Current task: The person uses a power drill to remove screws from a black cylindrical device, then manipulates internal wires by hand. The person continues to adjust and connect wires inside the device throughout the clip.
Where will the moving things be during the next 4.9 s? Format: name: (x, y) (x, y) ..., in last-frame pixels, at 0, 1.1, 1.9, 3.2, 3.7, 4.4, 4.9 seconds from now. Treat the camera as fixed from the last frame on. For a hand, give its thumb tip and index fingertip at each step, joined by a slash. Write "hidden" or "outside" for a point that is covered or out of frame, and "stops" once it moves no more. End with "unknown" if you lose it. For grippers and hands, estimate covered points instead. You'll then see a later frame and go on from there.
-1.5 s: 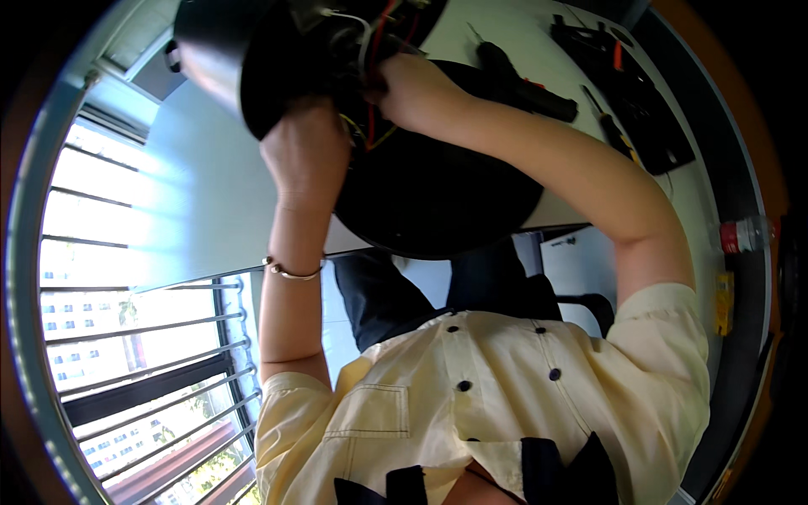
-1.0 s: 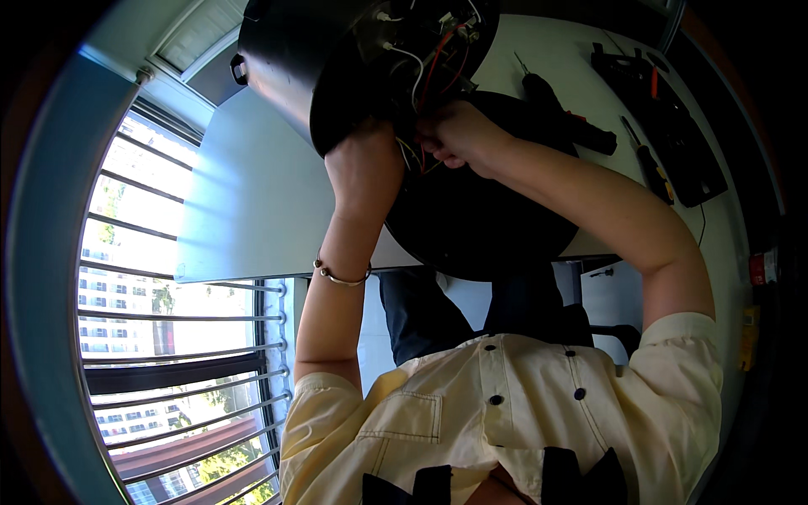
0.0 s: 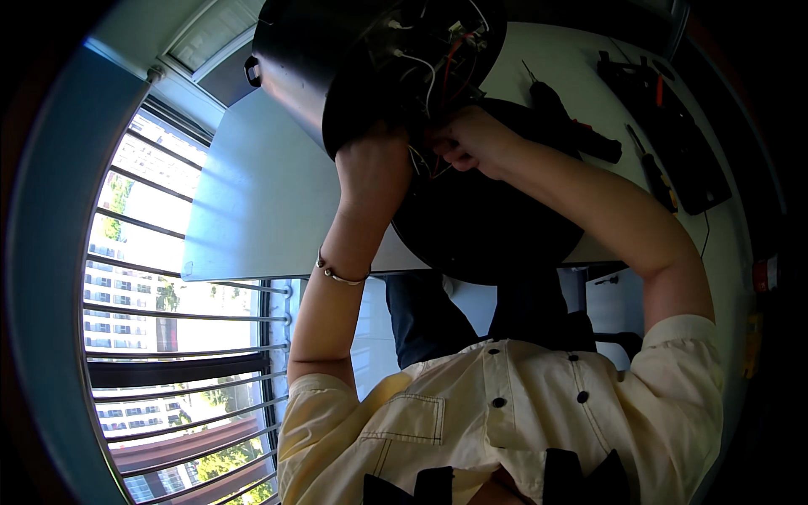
black cylindrical device with wires: (372, 69) (376, 53) (365, 63) (367, 62) (373, 75) (367, 76) (365, 78)
left hand: (392, 141)/(398, 138) (397, 136)/(411, 107) (399, 131)/(408, 104) (387, 129)/(387, 113) (316, 106)/(284, 48) (315, 110)/(283, 49) (312, 114)/(285, 51)
right hand: (424, 132)/(427, 142) (427, 155)/(431, 158) (426, 137)/(426, 139) (436, 143)/(437, 145) (424, 135)/(431, 143) (419, 132)/(419, 146) (419, 125)/(422, 138)

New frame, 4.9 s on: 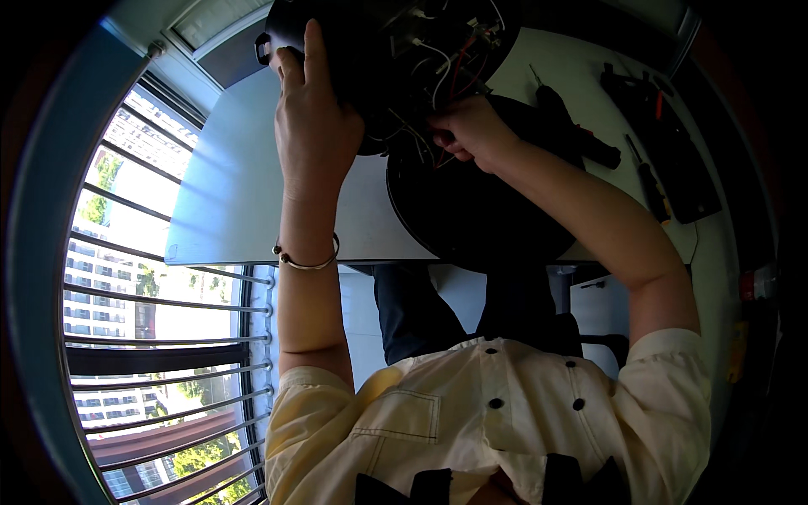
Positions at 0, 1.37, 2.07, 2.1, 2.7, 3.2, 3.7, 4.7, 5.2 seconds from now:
black cylindrical device with wires: (389, 61) (390, 58) (384, 58) (384, 58) (387, 59) (401, 45) (383, 38) (387, 38) (392, 44)
left hand: (329, 91)/(313, 23) (314, 103)/(298, 35) (320, 108)/(300, 39) (320, 108)/(301, 39) (323, 104)/(303, 37) (324, 108)/(310, 35) (294, 115)/(287, 43) (292, 111)/(291, 40) (306, 111)/(301, 39)
right hand: (430, 116)/(433, 129) (458, 158)/(466, 166) (435, 130)/(444, 137) (435, 130)/(444, 137) (426, 120)/(435, 136) (433, 131)/(443, 138) (397, 132)/(405, 135) (400, 126)/(404, 134) (424, 155)/(430, 151)

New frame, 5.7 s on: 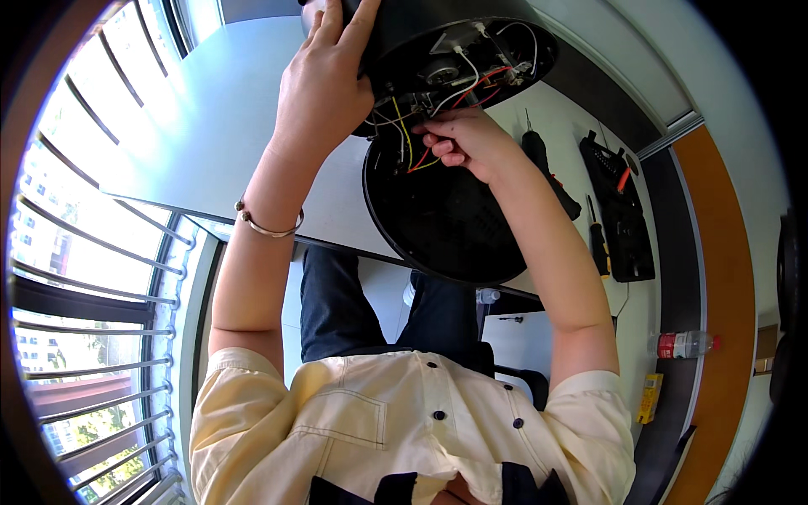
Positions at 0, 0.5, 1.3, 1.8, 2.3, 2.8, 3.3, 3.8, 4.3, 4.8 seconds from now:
black cylindrical device with wires: (429, 50) (427, 53) (423, 51) (422, 42) (430, 30) (429, 40) (424, 42) (424, 41) (424, 52) (419, 51)
left hand: (347, 72)/outside (350, 75)/outside (346, 71)/outside (320, 69)/outside (309, 63)/outside (362, 74)/(363, 9) (419, 127)/(435, 118) (417, 126)/(421, 123) (403, 118)/(417, 103) (389, 127)/(397, 123)
right hand: (424, 125)/(420, 133) (429, 132)/(435, 134) (432, 138)/(434, 134) (395, 130)/(400, 130) (394, 132)/(399, 124) (427, 128)/(434, 128) (426, 129)/(429, 124) (428, 127)/(424, 123) (424, 124)/(420, 139) (422, 138)/(429, 143)

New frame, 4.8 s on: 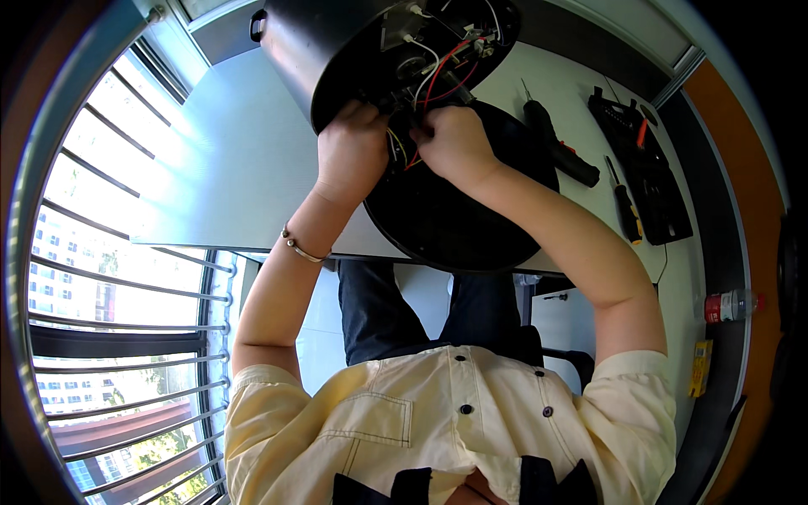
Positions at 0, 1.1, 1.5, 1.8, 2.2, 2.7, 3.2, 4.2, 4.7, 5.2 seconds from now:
black cylindrical device with wires: (385, 50) (394, 43) (386, 31) (379, 31) (383, 29) (382, 29) (386, 26) (395, 34) (382, 50) (378, 53)
left hand: (378, 132)/(384, 126) (393, 128)/(415, 112) (388, 126)/(400, 112) (386, 127)/(394, 113) (387, 128)/(394, 116) (389, 123)/(397, 111) (389, 123)/(394, 110) (397, 125)/(409, 117) (375, 122)/(387, 106) (400, 131)/(413, 119)
right hand: (415, 134)/(423, 138) (416, 137)/(418, 142) (410, 135)/(406, 139) (398, 142)/(399, 138) (398, 140)/(403, 140) (399, 129)/(394, 136) (397, 139)/(401, 138) (418, 134)/(423, 138) (416, 128)/(425, 139) (422, 146)/(423, 143)

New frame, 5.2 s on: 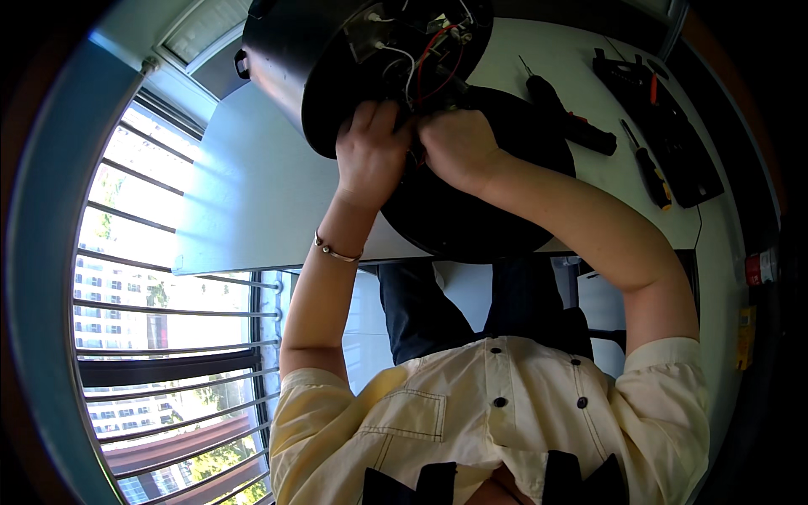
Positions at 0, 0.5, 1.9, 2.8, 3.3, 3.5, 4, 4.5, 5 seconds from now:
black cylindrical device with wires: (362, 63) (363, 61) (363, 61) (375, 36) (370, 50) (361, 60) stops
left hand: (403, 134)/(413, 120) (400, 131)/(410, 119) (400, 124)/(405, 117) (395, 126)/(395, 112) (383, 134)/(392, 119) (379, 141)/(384, 129) (398, 139)/(398, 129) (389, 132)/(386, 129) (388, 129)/(384, 126)
right hand: (429, 144)/(430, 140) (418, 131)/(424, 143) (417, 127)/(428, 148) (405, 133)/(400, 148) (412, 134)/(416, 143) (414, 135)/(421, 149) (427, 134)/(438, 139) (426, 133)/(437, 138) (434, 140)/(446, 144)

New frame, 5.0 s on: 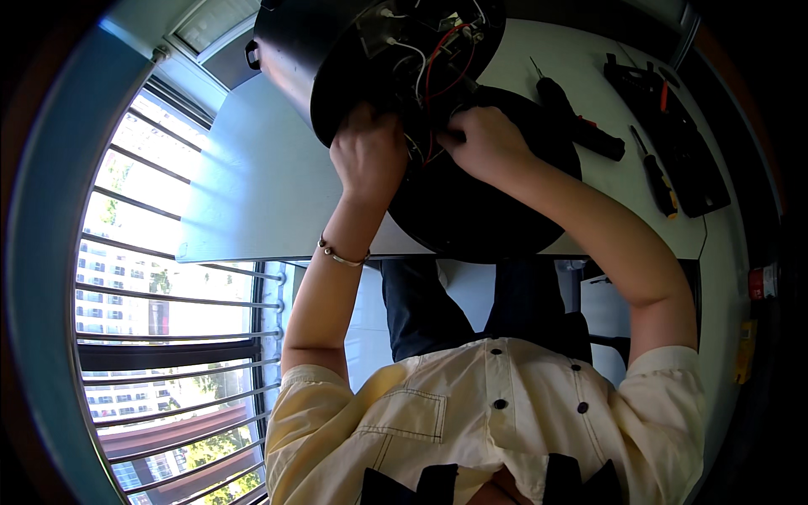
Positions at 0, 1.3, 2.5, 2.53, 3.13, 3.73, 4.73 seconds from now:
left hand: (397, 124)/(393, 121) (397, 133)/(395, 130) (393, 140)/(400, 132) (393, 139)/(400, 132) (395, 139)/(401, 131) (392, 138)/(397, 127) (463, 130)/(450, 118)
right hand: (443, 137)/(454, 141) (484, 186)/(490, 189) (466, 106)/(471, 107) (466, 106)/(471, 106) (479, 96)/(478, 95) (488, 103)/(479, 92) (484, 111)/(479, 100)

